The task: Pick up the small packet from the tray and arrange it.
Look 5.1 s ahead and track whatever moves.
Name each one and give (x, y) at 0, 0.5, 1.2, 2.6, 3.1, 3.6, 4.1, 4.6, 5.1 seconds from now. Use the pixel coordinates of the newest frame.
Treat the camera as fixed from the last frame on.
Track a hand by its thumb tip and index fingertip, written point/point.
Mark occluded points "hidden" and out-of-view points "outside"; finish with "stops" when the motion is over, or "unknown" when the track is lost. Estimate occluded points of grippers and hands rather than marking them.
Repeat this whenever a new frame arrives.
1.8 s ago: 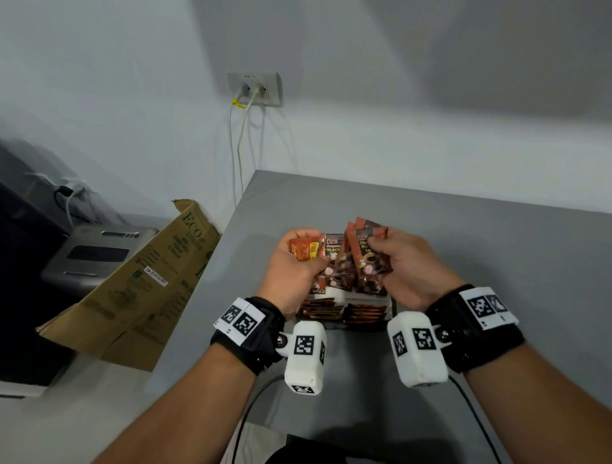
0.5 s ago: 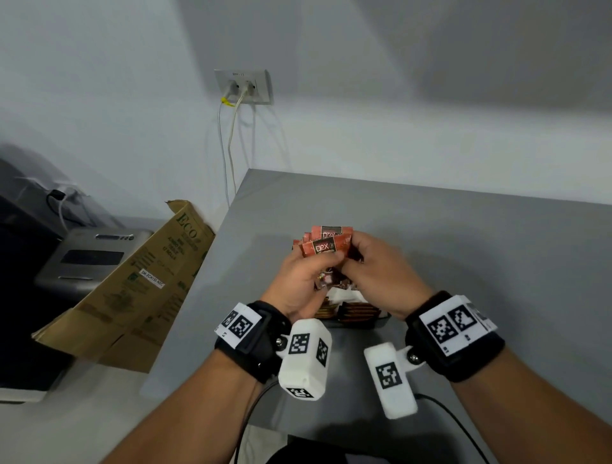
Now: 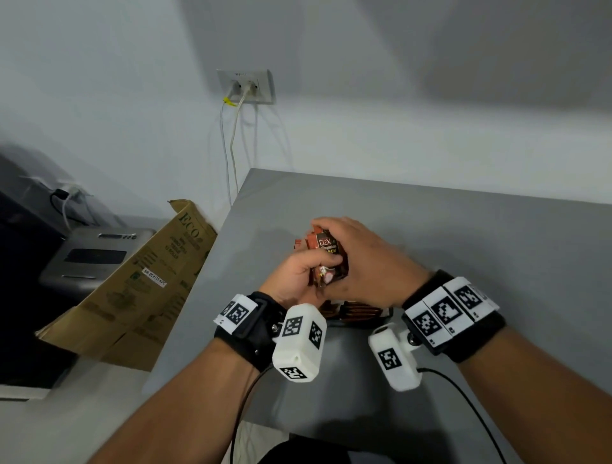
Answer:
bunch of orange-brown coffee sachets: (326, 255) (326, 255) (300, 263) (275, 263) (289, 267) (266, 258) (273, 268) (278, 254) (291, 267)
left hand: (338, 261)/(349, 245) (341, 260)/(331, 221) (307, 256)/(298, 232) (289, 275)/(286, 259) (298, 281)/(295, 255) (279, 270)/(276, 249) (283, 277)/(280, 256) (298, 263)/(292, 245) (303, 281)/(301, 256)
right hand: (321, 293)/(311, 224) (323, 251)/(316, 217) (381, 268)/(368, 268) (349, 261)/(336, 262) (339, 252)/(334, 248) (326, 254)/(318, 255) (318, 263)/(309, 262) (356, 260)/(349, 255) (347, 269)/(345, 262)

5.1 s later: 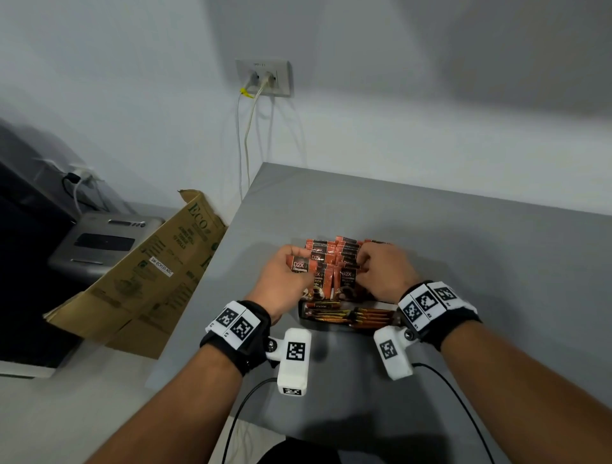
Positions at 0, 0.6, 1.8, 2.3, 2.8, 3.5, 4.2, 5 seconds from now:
bunch of orange-brown coffee sachets: (302, 269) (318, 274) hidden hidden hidden hidden hidden hidden
bunch of orange-brown coffee sachets: hidden hidden (323, 298) (336, 278) (345, 267) (350, 256) (349, 257) (344, 250)
left hand: (313, 283)/(313, 257) (321, 280)/(320, 255) (318, 309)/(311, 273) (342, 247)/(361, 255) (356, 273)/(369, 256) (349, 239)/(357, 248) (345, 263)/(343, 232) (345, 255)/(336, 229)
right hand: (359, 273)/(358, 265) (394, 274)/(386, 270) (331, 298)/(323, 295) (354, 271)/(342, 261) (337, 299)/(334, 228) (374, 235)/(369, 232) (366, 247)/(362, 231) (362, 241)/(363, 238)

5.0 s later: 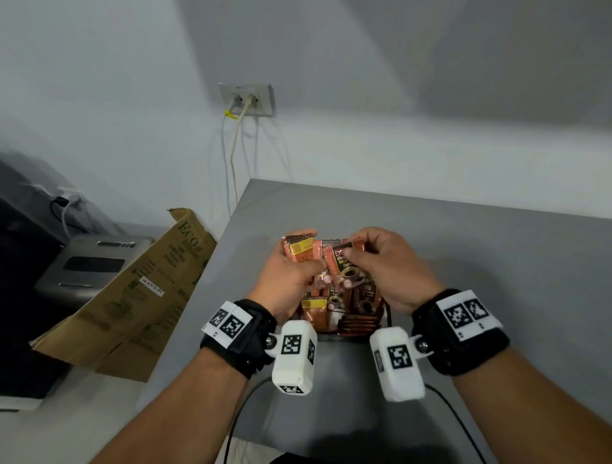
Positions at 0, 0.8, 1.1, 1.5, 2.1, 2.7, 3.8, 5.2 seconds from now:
bunch of orange-brown coffee sachets: (327, 260) (322, 268) (327, 265) (333, 271) (340, 261) (353, 258) (328, 286) (279, 317)
left hand: (329, 265)/(320, 240) (310, 243)/(323, 256) (323, 275)/(314, 243) (323, 276)/(329, 259) (310, 242)/(335, 255) (328, 275)/(320, 270) (330, 278)/(339, 242) (282, 311)/(284, 289)
right hand: (343, 251)/(344, 248) (346, 258)/(345, 252) (351, 268)/(351, 251) (353, 264)/(351, 254) (348, 265)/(344, 251) (371, 255)/(357, 236) (323, 319)/(304, 251) (305, 336)/(308, 328)

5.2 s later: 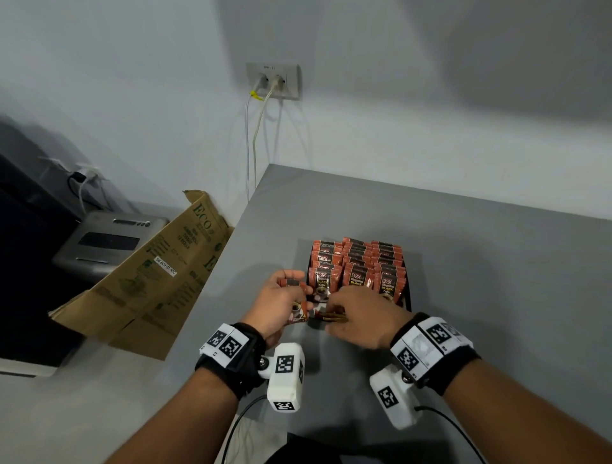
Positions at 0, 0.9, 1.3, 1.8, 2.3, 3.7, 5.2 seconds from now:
bunch of orange-brown coffee sachets: (298, 304) (311, 291) (330, 295) (327, 304) (345, 277) (335, 269) (284, 256)
left hand: (302, 299)/(305, 277) (329, 311)/(324, 286) (329, 314)/(340, 298) (330, 324)/(339, 304) (360, 292)/(354, 254) (349, 282)/(335, 247) (298, 265)/(295, 247)
right hand: (324, 326)/(327, 317) (361, 323)/(354, 304) (372, 318)/(362, 313) (367, 322)/(362, 313) (361, 277)/(358, 258) (358, 262)/(360, 250) (348, 258)/(339, 262)

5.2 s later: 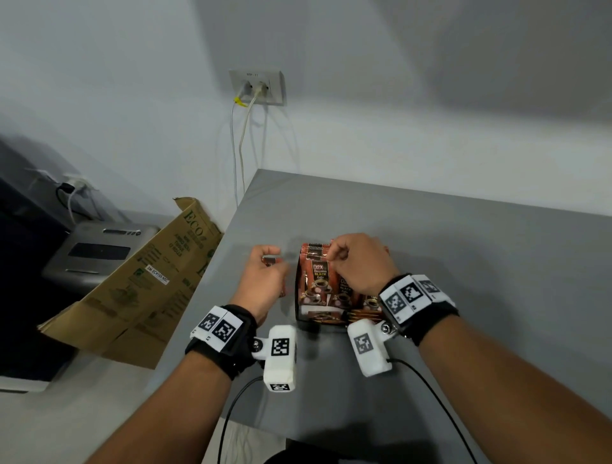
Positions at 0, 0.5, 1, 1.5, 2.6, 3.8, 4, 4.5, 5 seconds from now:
bunch of orange-brown coffee sachets: (271, 260) (277, 286) (268, 270) (303, 284) hidden hidden hidden hidden hidden
bunch of orange-brown coffee sachets: hidden hidden hidden hidden (325, 311) (337, 258) (333, 264) (344, 259) (352, 251)
left hand: (285, 269)/(282, 250) (287, 290)/(278, 265) (284, 273)/(281, 260) (307, 294)/(299, 264) (308, 310)/(309, 300) (331, 238)/(339, 237) (344, 238)/(350, 231) (344, 257)/(347, 235) (358, 266)/(354, 237)
right hand: (334, 259)/(326, 263) (327, 272)/(320, 279) (329, 268)/(319, 270) (308, 276)/(303, 270) (362, 310)/(358, 304) (348, 264)/(345, 253) (330, 279)/(329, 259) (340, 280)/(345, 230) (361, 247)/(364, 218)

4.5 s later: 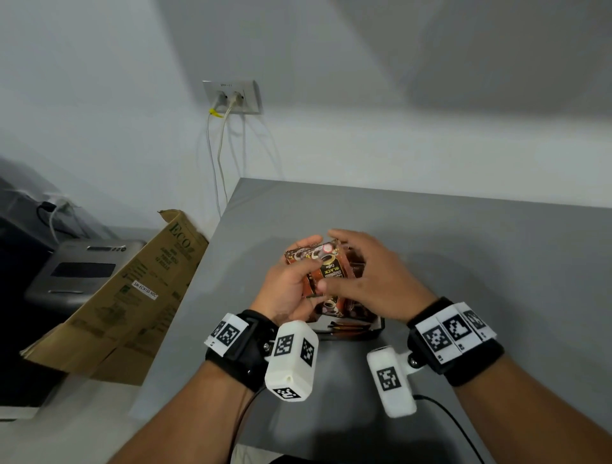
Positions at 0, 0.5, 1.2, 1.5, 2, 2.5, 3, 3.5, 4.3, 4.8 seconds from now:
bunch of orange-brown coffee sachets: (323, 267) (331, 258) (330, 263) (330, 268) (333, 255) (340, 260) (337, 262) (345, 259) (326, 274) (322, 282)
left hand: (323, 264)/(326, 242) (338, 273)/(333, 244) (331, 266)/(327, 243) (329, 265)/(330, 251) (333, 268)/(313, 249) (324, 266)/(325, 253) (324, 266)/(315, 246) (318, 271)/(323, 253) (324, 255)/(339, 257) (326, 282)/(339, 262)
right hand: (319, 289)/(322, 238) (339, 254)/(340, 224) (340, 264)/(342, 260) (336, 267)/(339, 263) (342, 250)/(344, 246) (351, 244)/(347, 239) (347, 252)/(348, 247) (356, 252)/(355, 244) (325, 276)/(326, 243) (316, 312)/(299, 250)

